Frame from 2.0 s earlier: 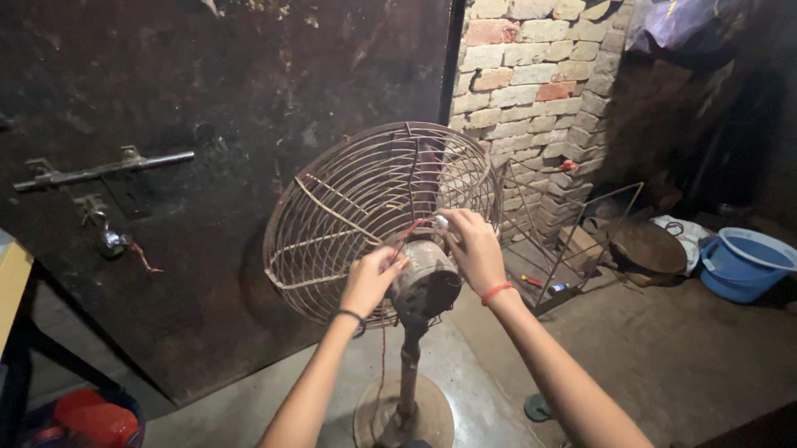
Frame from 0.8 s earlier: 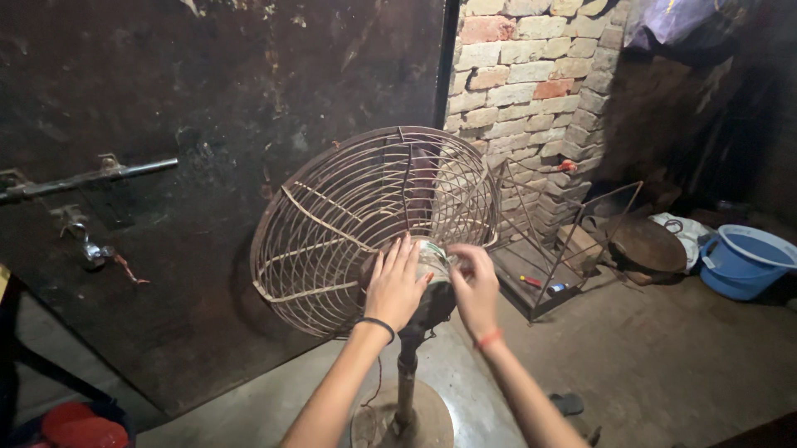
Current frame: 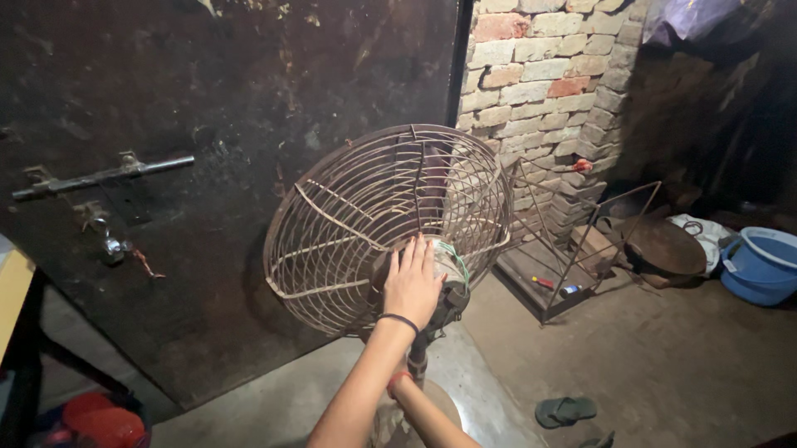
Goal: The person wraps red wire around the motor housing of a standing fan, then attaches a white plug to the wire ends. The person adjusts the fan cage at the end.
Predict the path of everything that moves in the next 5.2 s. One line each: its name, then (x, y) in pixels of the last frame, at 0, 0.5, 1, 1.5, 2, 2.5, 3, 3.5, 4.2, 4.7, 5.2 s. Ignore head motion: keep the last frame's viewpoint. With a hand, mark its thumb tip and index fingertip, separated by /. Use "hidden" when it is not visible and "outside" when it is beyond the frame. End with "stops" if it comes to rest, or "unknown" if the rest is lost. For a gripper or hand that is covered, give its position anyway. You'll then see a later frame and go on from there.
red twisted wire: (419, 348) (430, 341) (484, 387) (538, 304) (483, 262) (419, 260) (394, 256) (389, 271) (385, 300) (386, 302) (381, 293)
left hand: (444, 277)/(428, 241) (448, 283)/(429, 240) (449, 284)/(428, 241) (450, 283)/(430, 242) (445, 284)/(429, 242) (414, 250)/(423, 240) (395, 257)/(391, 253) (388, 277)/(386, 273) (385, 318)/(386, 311) (392, 326)/(393, 325) (389, 315)/(388, 303)
right hand: (360, 351)/(366, 339) (417, 373)/(423, 381) (495, 415)/(500, 413) (548, 305)/(544, 312) (480, 258)/(473, 233) (428, 257)/(423, 236) (419, 259)/(417, 245) (423, 261)/(416, 234) (424, 264)/(414, 236) (456, 297)/(461, 273) (427, 280)/(413, 254)

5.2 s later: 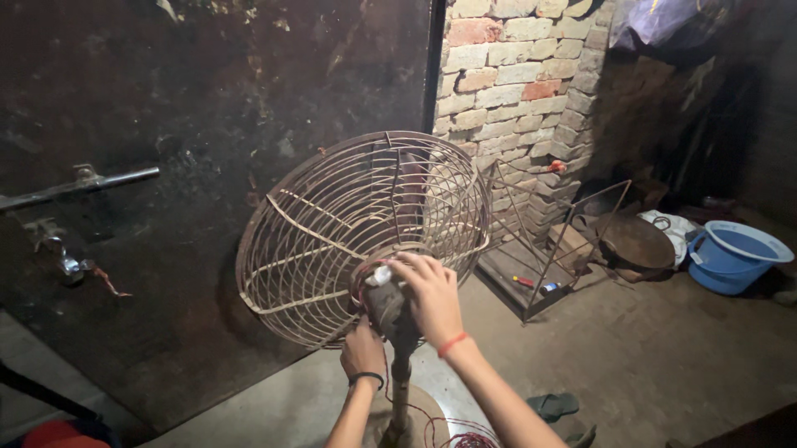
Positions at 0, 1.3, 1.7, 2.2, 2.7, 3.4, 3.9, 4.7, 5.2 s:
red twisted wire: (361, 305) (405, 350) (433, 352) (465, 324) (465, 317) (433, 333) (428, 332) (443, 328) (452, 316)
white wrapped capacitor: (380, 275) hidden hidden hidden hidden (401, 272) (374, 293) stops
left hand: (370, 327)/(368, 315) (414, 289)/(412, 263) (423, 297)/(416, 264) (423, 299)/(424, 262) (424, 282)/(425, 276) (414, 277)/(414, 262) (361, 316)/(353, 304) (375, 314)/(362, 286) (375, 305)/(370, 280)
right hand: (407, 290)/(391, 265) (409, 355)/(396, 351) (451, 356)/(457, 351) (484, 313)/(481, 302) (483, 308)/(475, 300) (438, 327)/(442, 302) (443, 321)/(437, 312) (443, 316)/(435, 310) (457, 308)/(451, 299)

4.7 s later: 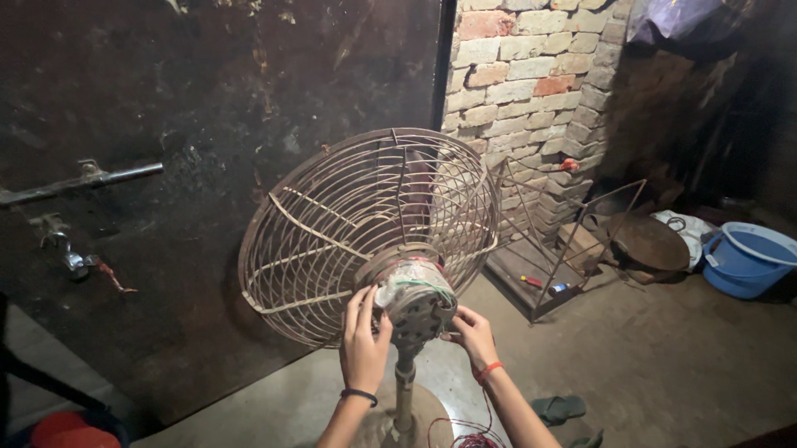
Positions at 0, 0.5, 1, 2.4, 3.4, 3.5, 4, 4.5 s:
red twisted wire: (453, 329) (462, 316) (485, 309) (472, 261) (443, 278) (443, 278) (431, 277) (425, 267)
white wrapped capacitor: (385, 295) (387, 291) (393, 283) (408, 271) (412, 271) (410, 269) (416, 269) (406, 274)
left hand: (384, 314)/(372, 285) (385, 304)/(380, 279) (385, 298)/(387, 271) (446, 323)/(446, 280) (438, 309)/(436, 264) (440, 310)/(432, 266) (425, 283)/(420, 284) (426, 267)/(413, 270)
right hand: (454, 316)/(444, 310) (468, 309)/(461, 300) (491, 302)/(492, 287) (478, 259)/(481, 268) (447, 287)/(443, 270) (455, 290)/(440, 267) (438, 288)/(430, 271) (429, 273)/(440, 263)

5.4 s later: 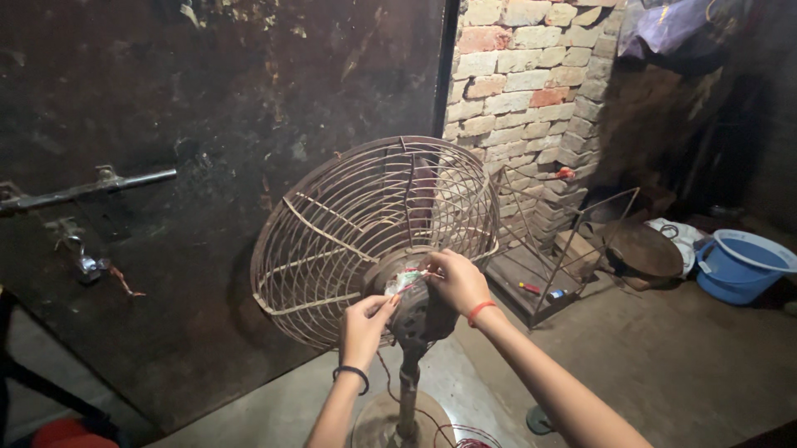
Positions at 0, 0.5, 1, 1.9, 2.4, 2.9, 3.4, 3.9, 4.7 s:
red twisted wire: (401, 291) (382, 299) (378, 306) (373, 329) (386, 343) (426, 354) (451, 364) (462, 345) (423, 350)
left hand: (395, 299)/(395, 301) (383, 300)/(384, 309) (379, 306)/(382, 311) (374, 354)/(375, 341) (400, 360)/(396, 352) (426, 348)/(423, 356) (422, 339)/(433, 338) (441, 350)/(445, 354) (361, 377)/(358, 388)
right hand: (427, 278)/(426, 270) (426, 287)/(417, 270) (424, 282)/(421, 267) (447, 285)/(438, 271) (463, 377)/(456, 363) (435, 396)/(435, 362) (443, 388)/(438, 393) (487, 353)/(479, 359) (484, 323)/(481, 328)

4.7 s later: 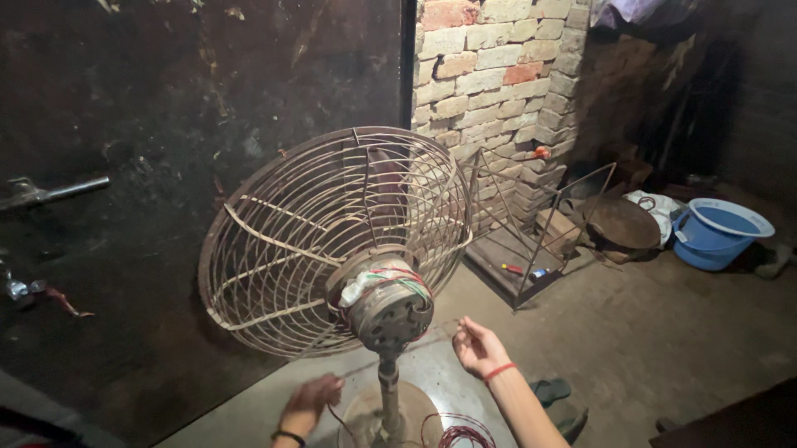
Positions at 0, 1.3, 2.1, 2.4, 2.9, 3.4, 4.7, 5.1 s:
red twisted wire: (405, 348) (395, 322) (431, 326) (427, 343) (421, 331) (451, 305) (338, 312) (341, 312)
left hand: (341, 382)/(339, 394) (372, 341)/(351, 349) (447, 384)/(423, 377) (433, 403)/(421, 393) (420, 372)/(409, 355) (445, 347)/(449, 330) (337, 299)/(344, 306) (338, 305)/(343, 308)
right hand: (467, 316)/(464, 322) (452, 292)/(442, 287) (450, 288)/(437, 288) (447, 291)/(437, 289) (452, 288)/(441, 288) (450, 283)/(435, 285) (376, 290)/(376, 264) (377, 288)/(372, 264)

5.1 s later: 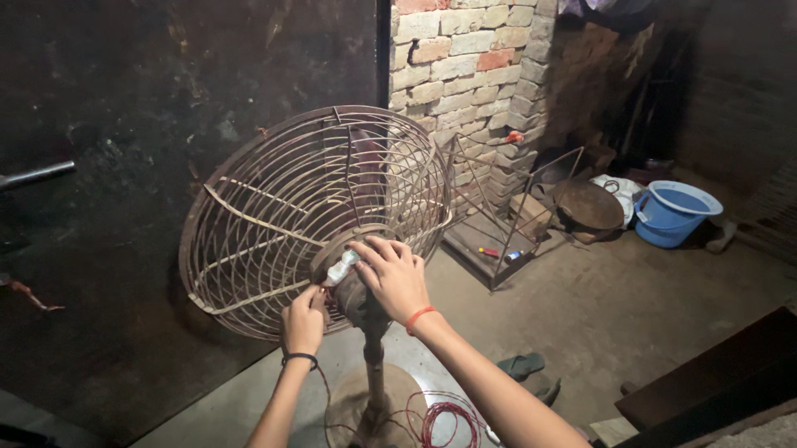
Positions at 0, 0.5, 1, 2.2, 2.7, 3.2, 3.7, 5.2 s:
red twisted wire: (323, 296) (323, 294) (327, 296) (330, 330) (347, 330) (368, 335) (412, 326) (450, 287)
left hand: (319, 289)/(325, 292) (323, 304)/(322, 296) (328, 314)/(323, 294) (327, 362)/(326, 349) (348, 350)/(351, 348) (378, 376)/(379, 375) (416, 356)/(409, 342) (452, 293)/(448, 291)
right hand: (359, 268)/(353, 246) (359, 270)/(355, 243) (348, 299)/(356, 256) (358, 369)/(327, 341) (347, 340)/(346, 324) (369, 335)/(364, 342) (423, 329)/(419, 335) (450, 274)/(450, 281)

